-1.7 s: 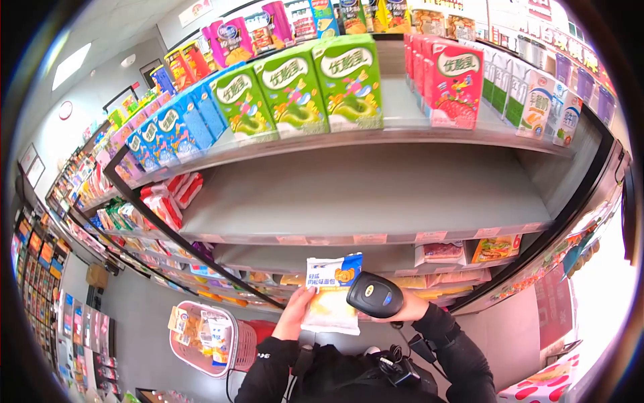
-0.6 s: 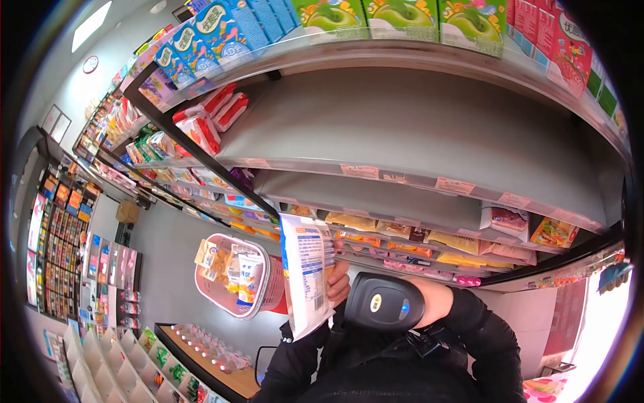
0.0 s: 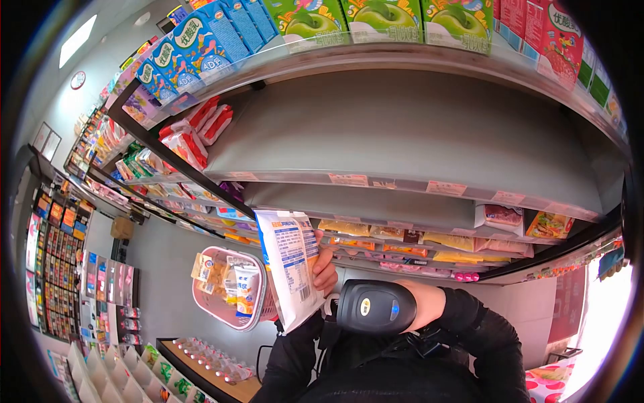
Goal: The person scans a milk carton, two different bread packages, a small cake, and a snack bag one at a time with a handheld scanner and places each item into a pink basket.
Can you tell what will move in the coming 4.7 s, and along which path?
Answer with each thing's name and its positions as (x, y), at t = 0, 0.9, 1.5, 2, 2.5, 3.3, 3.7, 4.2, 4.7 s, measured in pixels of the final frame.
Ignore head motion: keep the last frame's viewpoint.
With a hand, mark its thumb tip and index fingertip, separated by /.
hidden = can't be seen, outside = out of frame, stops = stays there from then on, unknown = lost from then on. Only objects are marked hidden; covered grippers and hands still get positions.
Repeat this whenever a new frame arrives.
black handheld barcode scanner: (375, 307) (269, 262) (207, 271) (214, 284) (206, 268) (332, 270) (450, 222) (452, 218) (463, 230)
blue and white bread package: (290, 269) (259, 286) (220, 294) (228, 299) (230, 300) hidden hidden hidden hidden
left hand: (286, 252)/(319, 232) (243, 286)/(250, 278) (210, 296)/(215, 294) (221, 299)/(224, 297) (221, 298)/(224, 296) (290, 274)/(293, 257) (391, 200)/(392, 194) (396, 166)/(394, 160) (388, 175)/(389, 171)
right hand: (391, 335)/(374, 304) (271, 288)/(263, 268) (210, 281)/(210, 278) (214, 291)/(220, 289) (209, 280)/(209, 275) (339, 296)/(328, 264) (440, 250)/(441, 230) (452, 187)/(449, 180) (457, 205)/(451, 199)

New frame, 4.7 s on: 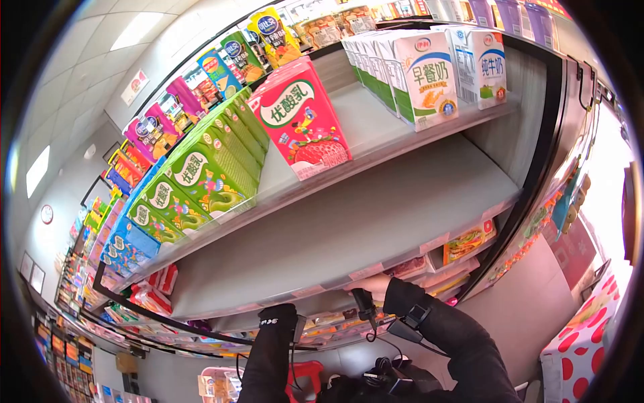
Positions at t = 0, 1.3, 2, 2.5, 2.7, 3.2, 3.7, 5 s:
black handheld barcode scanner: (362, 300) (294, 399) (328, 354) (309, 389) (302, 395) (300, 389) (274, 374) (212, 398)
blue and white bread package: hidden (274, 359) (253, 382) (236, 378) (229, 381) (228, 385) (267, 384) outside
left hand: (302, 276)/(303, 271) (271, 359)/(283, 345) (245, 374)/(271, 358) (224, 368)/(245, 347) (218, 373)/(238, 351) (217, 377)/(237, 356) (253, 376)/(263, 369) outside
right hand: (345, 285)/(341, 281) (316, 400)/(297, 391) (342, 382)/(314, 355) outside/(305, 391) outside/(300, 396) outside/(296, 393) (285, 394)/(265, 372) outside/(217, 402)

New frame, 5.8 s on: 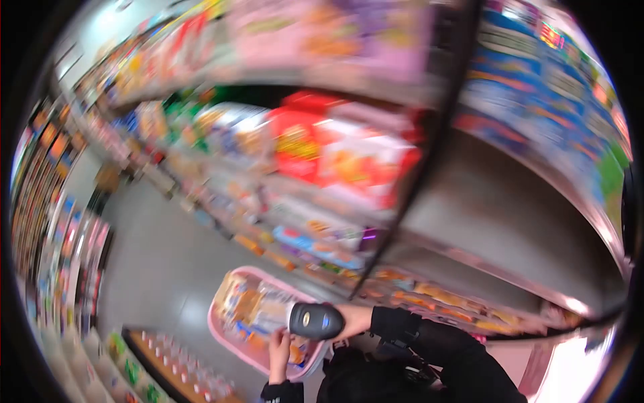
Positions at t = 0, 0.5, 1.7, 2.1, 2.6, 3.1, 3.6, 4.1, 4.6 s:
black handheld barcode scanner: (316, 321) (499, 357) (566, 318) (563, 323) (558, 359) (555, 370) (537, 363) (529, 360) (486, 355)
white blueberry cake package: (552, 309) (552, 309) (523, 302) (525, 302) (547, 318) (527, 349) (525, 344) (514, 349) (421, 348)
left hand: (288, 334)/(286, 328) (438, 347)/(437, 332) (515, 286)/(520, 276) (529, 278)/(527, 280) (557, 295)/(550, 307) (544, 331)/(547, 343) (529, 315)/(539, 319) (516, 316)/(527, 320) (415, 332)/(427, 329)
right hand: (330, 343)/(314, 324) (499, 376)/(498, 349) (562, 325)/(562, 316) (557, 340)/(561, 321) (552, 373)/(566, 343) (543, 387)/(551, 365) (533, 379)/(534, 363) (527, 378)/(527, 361) (479, 378)/(476, 351)

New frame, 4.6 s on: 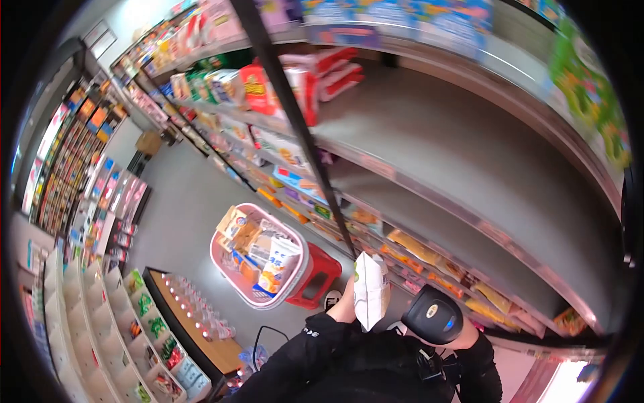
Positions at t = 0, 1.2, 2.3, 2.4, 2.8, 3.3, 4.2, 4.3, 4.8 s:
black handheld barcode scanner: (433, 315) (252, 237) (483, 333) (507, 345) (551, 363) (571, 343) (566, 336) (566, 340) (545, 363)
white blueberry cake package: (370, 290) (249, 262) hidden hidden hidden hidden hidden hidden hidden
orange snack bag: (570, 321) (570, 321) (570, 321) (570, 321) (570, 321) (573, 315) (566, 315) (566, 316) (521, 312)
left hand: (363, 267)/(380, 270) (244, 265)/(246, 262) (420, 299)/(428, 287) (446, 311)/(452, 300) (540, 330)/(545, 322) (569, 315)/(574, 296) (573, 305)/(572, 295) (575, 304)/(572, 295) (530, 302)/(522, 289)
right hand: (420, 343)/(421, 305) (251, 249)/(253, 246) (469, 356)/(481, 328) (490, 367)/(502, 343) (539, 369)/(550, 359) (562, 348)/(574, 339) (556, 347)/(570, 330) (556, 351)/(572, 333) (531, 373)/(548, 356)

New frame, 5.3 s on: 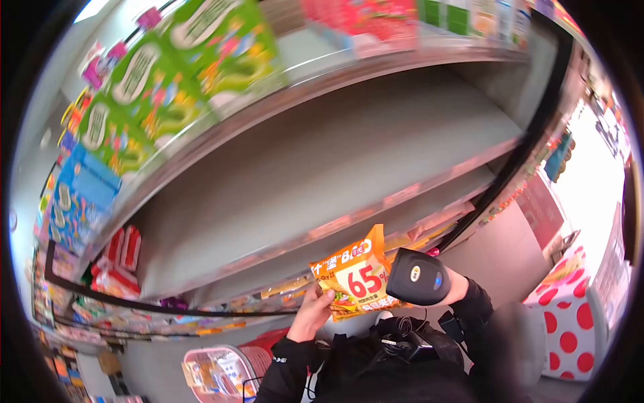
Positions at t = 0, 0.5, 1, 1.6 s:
black handheld barcode scanner: (418, 277) (286, 379) (208, 385) (179, 387)
orange snack bag: (356, 276) (260, 349) (169, 387) (150, 391)
left hand: (332, 292)/(335, 275) (244, 321)/(280, 313) (166, 372)/(168, 360) (152, 377)/(149, 367)
right hand: (415, 310)/(401, 269) (305, 393)/(261, 365) (221, 398)/(203, 382) (190, 402)/(178, 385)

